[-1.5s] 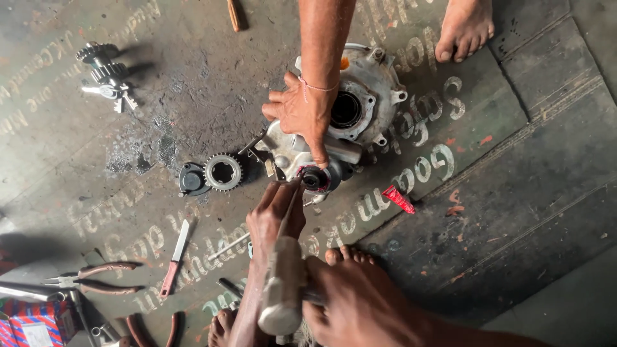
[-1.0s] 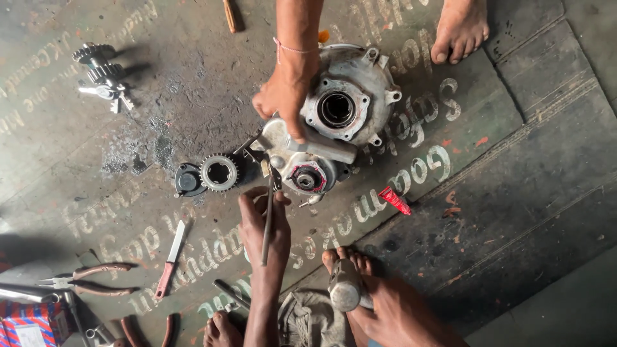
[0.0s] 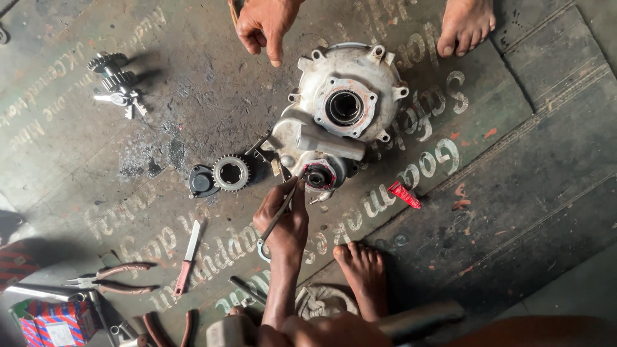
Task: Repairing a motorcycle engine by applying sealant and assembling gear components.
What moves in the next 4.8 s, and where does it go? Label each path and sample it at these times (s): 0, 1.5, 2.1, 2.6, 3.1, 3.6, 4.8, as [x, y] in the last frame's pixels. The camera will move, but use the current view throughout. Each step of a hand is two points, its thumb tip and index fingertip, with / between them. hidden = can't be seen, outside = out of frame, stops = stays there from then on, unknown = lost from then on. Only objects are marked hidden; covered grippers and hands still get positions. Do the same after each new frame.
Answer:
steel hammer with dark handle: [308, 334] [310, 270] [332, 281] [368, 244] [393, 242] [352, 274] [308, 296]
metal T-handle wrench: [278, 214] [274, 205] [289, 204] [283, 202] [320, 207] [325, 203] [314, 224]
left hand: [298, 183]/[293, 179] [294, 177]/[292, 178] [306, 181]/[304, 175] [309, 188]/[308, 180] [327, 185]/[324, 176] [324, 184]/[325, 180] [319, 199]/[318, 196]
right hand: [299, 309]/[307, 264] [334, 279]/[337, 268] [341, 278]/[337, 258] [377, 272]/[362, 252] [394, 269]/[392, 250] [369, 281]/[367, 262] [337, 318]/[322, 244]

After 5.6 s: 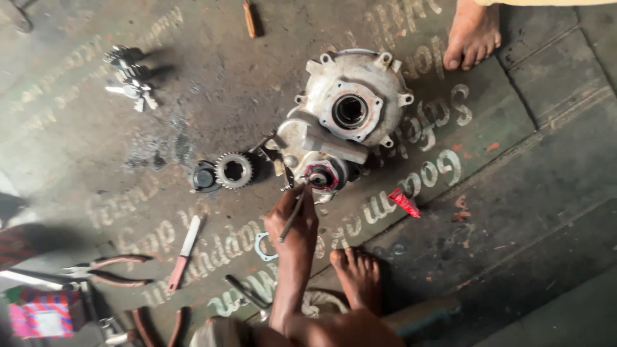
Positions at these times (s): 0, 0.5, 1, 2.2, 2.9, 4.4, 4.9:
steel hammer with dark handle: [299, 335] [326, 301] [341, 281] [333, 274] [356, 283] [375, 257] [375, 257]
metal T-handle wrench: [292, 217] [306, 249] [302, 228] [276, 207] [216, 273] [210, 273] [210, 273]
red sealant tube: [404, 202] [404, 202] [404, 202] [404, 202] [404, 202] hidden [322, 280]
left hand: [302, 189]/[299, 186] [318, 217]/[314, 206] [314, 203]/[310, 196] [296, 188]/[293, 183] [238, 243]/[235, 235] unknown

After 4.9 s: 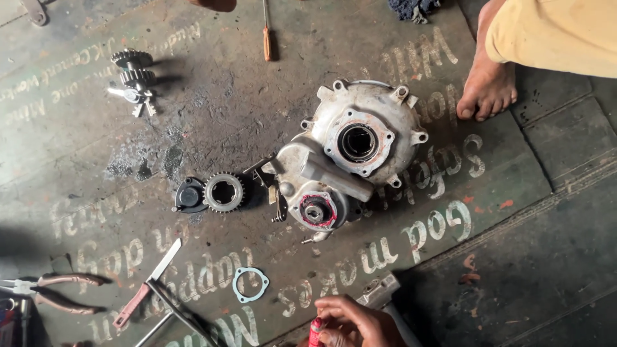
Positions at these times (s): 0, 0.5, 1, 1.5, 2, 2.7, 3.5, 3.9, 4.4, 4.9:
red sealant tube: [315, 333] [323, 339] [326, 336] [306, 322] [295, 318] [285, 312] [283, 318] [280, 317] [276, 316] [274, 318]
right hand: [325, 329]/[323, 298] [330, 336]/[325, 318] [337, 338]/[328, 322] [324, 318]/[317, 312] [343, 218]/[315, 204] [373, 232]/[323, 224] [363, 242]/[330, 212] [364, 259]/[331, 232] [379, 231]/[333, 225] [355, 230]/[307, 235]

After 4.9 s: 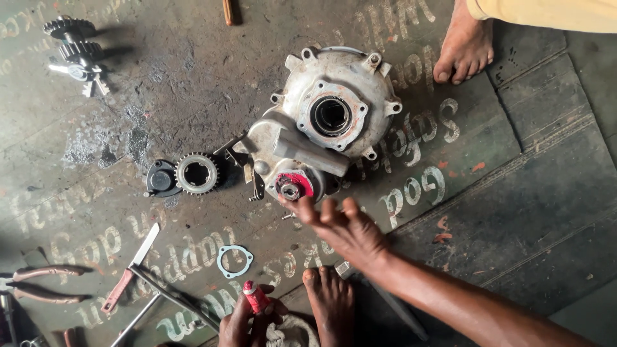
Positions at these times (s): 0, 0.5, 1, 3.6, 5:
steel hammer with dark handle: [388, 297] [388, 297] [388, 297] [385, 265] [310, 299]
metal T-handle wrench: [161, 291] [161, 291] [161, 291] [195, 252] [257, 223]
red sealant tube: [255, 298] [244, 304] [248, 304] [306, 258] [306, 258]
left hand: [268, 304]/[268, 290] [244, 303]/[259, 299] [257, 306]/[260, 295] [206, 246]/[227, 232] [278, 215]/[278, 199]
right hand: [335, 196]/[283, 207] [344, 225]/[300, 208] [325, 229]/[310, 207] [369, 292]/[393, 241] [332, 272]/[338, 251]

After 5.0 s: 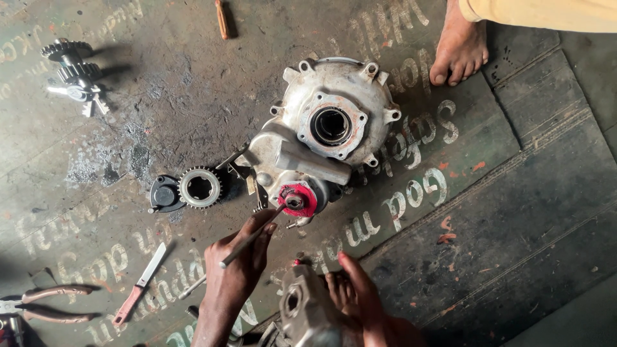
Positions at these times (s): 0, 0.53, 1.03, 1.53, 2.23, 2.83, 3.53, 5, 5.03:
steel hammer with dark handle: [310, 308] [262, 325] [309, 307] [367, 285] [391, 239] [393, 246] stops
metal T-handle wrench: [251, 239] [252, 239] [258, 242] [162, 296] [174, 304] stops
red sealant tube: [298, 263] [298, 263] [298, 263] [298, 263] [298, 263] [291, 308] [289, 321] [269, 315] [265, 315]
left hand: [273, 228]/[272, 211] [273, 229]/[273, 212] [277, 229]/[276, 214] [189, 279]/[191, 264] [190, 318]/[173, 298] [297, 302]/[290, 296] [302, 320]/[298, 306] [284, 317]/[275, 307] [281, 315]/[270, 308]
right hand: [332, 278]/[337, 257] [307, 294]/[313, 273] [319, 289]/[321, 278] [371, 330]/[397, 287] [389, 253]/[410, 228] [304, 308]/[306, 278] [293, 321]/[297, 304] [293, 295]/[285, 281] [295, 286]/[285, 269]

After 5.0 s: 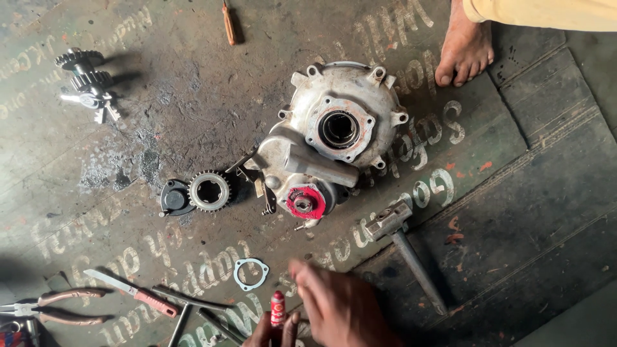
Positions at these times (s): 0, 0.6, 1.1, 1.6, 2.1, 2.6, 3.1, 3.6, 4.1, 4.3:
red sealant tube: [278, 309] [256, 316] [260, 317] [257, 323] [257, 323] [262, 319] [262, 317] [255, 317] [256, 315] [236, 310]
left hand: [291, 313]/[280, 306] [277, 318]/[264, 319] [276, 319]/[269, 327] [259, 328]/[262, 322] [264, 324]/[257, 323] [274, 319]/[265, 324] [274, 318]/[265, 318] [269, 317]/[262, 317] [263, 318]/[263, 311] [258, 317]/[262, 307]
right hand: [305, 282]/[295, 266] [277, 245]/[295, 196] [295, 253]/[295, 204] [311, 267]/[301, 211] [362, 226]/[317, 210] [327, 237]/[315, 182] [357, 228]/[321, 198] [337, 200]/[293, 171] [342, 210]/[286, 174] [296, 294]/[269, 247]

